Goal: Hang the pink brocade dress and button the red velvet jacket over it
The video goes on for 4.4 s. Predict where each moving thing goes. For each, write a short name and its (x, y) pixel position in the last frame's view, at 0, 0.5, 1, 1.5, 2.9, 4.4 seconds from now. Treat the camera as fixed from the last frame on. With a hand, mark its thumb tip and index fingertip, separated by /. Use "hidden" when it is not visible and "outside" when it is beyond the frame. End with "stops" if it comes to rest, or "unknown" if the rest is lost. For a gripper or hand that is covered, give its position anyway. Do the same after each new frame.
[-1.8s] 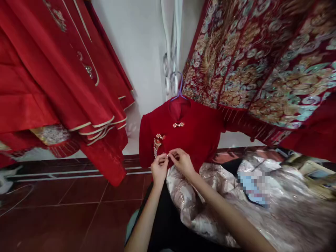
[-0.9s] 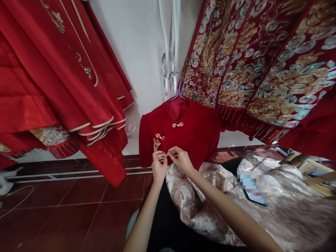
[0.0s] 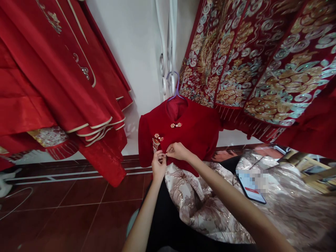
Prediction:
left hand: (165, 156)/(162, 151) (165, 158)/(162, 153) (166, 158)/(165, 155) (169, 156)/(166, 156) (161, 137)/(162, 137) (180, 127)/(181, 126)
right hand: (167, 154)/(166, 154) (169, 155)/(168, 153) (183, 153)/(182, 151) (179, 158)/(178, 156) (181, 157)/(180, 156) (184, 155)/(183, 154)

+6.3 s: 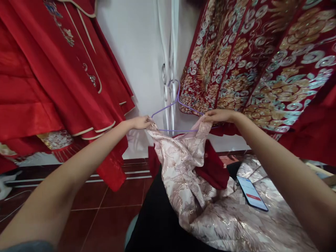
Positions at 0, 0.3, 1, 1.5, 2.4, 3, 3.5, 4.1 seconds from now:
pink brocade dress: (197, 193) (201, 190) (205, 191) (208, 192) (216, 192) (203, 192) stops
left hand: (152, 124)/(150, 121) (151, 123)/(149, 123) (153, 125)/(157, 127) (155, 125)/(156, 127) (159, 128)/(159, 129) (137, 135)/(135, 135) (138, 136)/(138, 133) (143, 119)/(143, 117)
right hand: (201, 122)/(204, 122) (208, 116)/(206, 117) (216, 140)/(214, 140) (231, 134)/(228, 133) (207, 110)/(204, 111) (201, 113)/(199, 114) stops

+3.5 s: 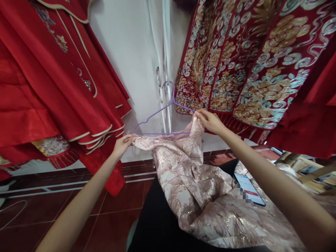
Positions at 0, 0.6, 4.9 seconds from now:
pink brocade dress: (198, 189) (197, 187) (191, 177)
left hand: (136, 138)/(135, 136) (139, 121)/(140, 119) (150, 134)/(149, 131)

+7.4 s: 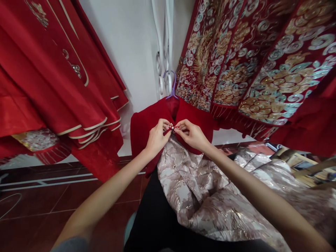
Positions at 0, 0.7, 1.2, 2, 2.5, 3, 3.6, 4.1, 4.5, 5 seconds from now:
red velvet jacket: (173, 122) (174, 122) (174, 121) (173, 124) (175, 125) (174, 124) (176, 128) (177, 134) (176, 138) (176, 138)
left hand: (170, 131)/(171, 125) (169, 133)/(170, 130) (174, 131)/(171, 131) (173, 142)/(174, 129) (156, 159)/(157, 158) (146, 158)/(148, 157) (157, 163)/(158, 162) (174, 161)/(174, 162) (175, 171)/(175, 173) (158, 143)/(154, 139)
right hand: (177, 131)/(177, 128) (176, 127)/(174, 126) (175, 129)/(175, 126) (175, 136)/(177, 124) (197, 142)/(195, 140) (206, 137)/(205, 128) (219, 141)/(217, 137) (204, 151)/(199, 156) (180, 170)/(178, 163) (173, 153)/(173, 146)

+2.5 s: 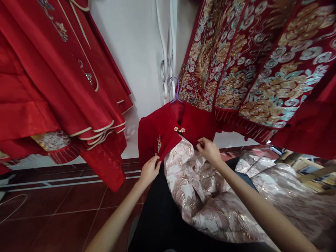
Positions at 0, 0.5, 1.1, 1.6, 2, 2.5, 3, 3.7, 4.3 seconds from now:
red velvet jacket: (177, 127) (178, 127) (180, 131) (180, 136) stops
left hand: (159, 161)/(160, 160) (151, 158)/(152, 157) (161, 163)/(162, 162) (178, 162)/(177, 163) (178, 172)/(178, 174) (162, 145)/(158, 141) (160, 140)/(160, 138) (160, 141)/(159, 138) (170, 161)/(166, 156)
right hand: (199, 144)/(198, 142) (208, 139)/(207, 130) (221, 144)/(219, 139) (206, 152)/(201, 158) (183, 171)/(181, 164) (176, 154)/(176, 147) (167, 143)/(166, 139) (163, 139)/(161, 138) (174, 157)/(174, 153)

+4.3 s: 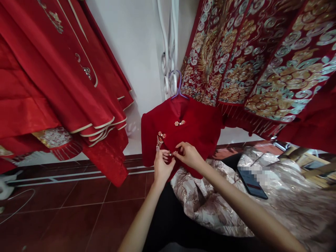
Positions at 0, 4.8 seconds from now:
left hand: (172, 158)/(168, 153) (177, 149)/(170, 148)

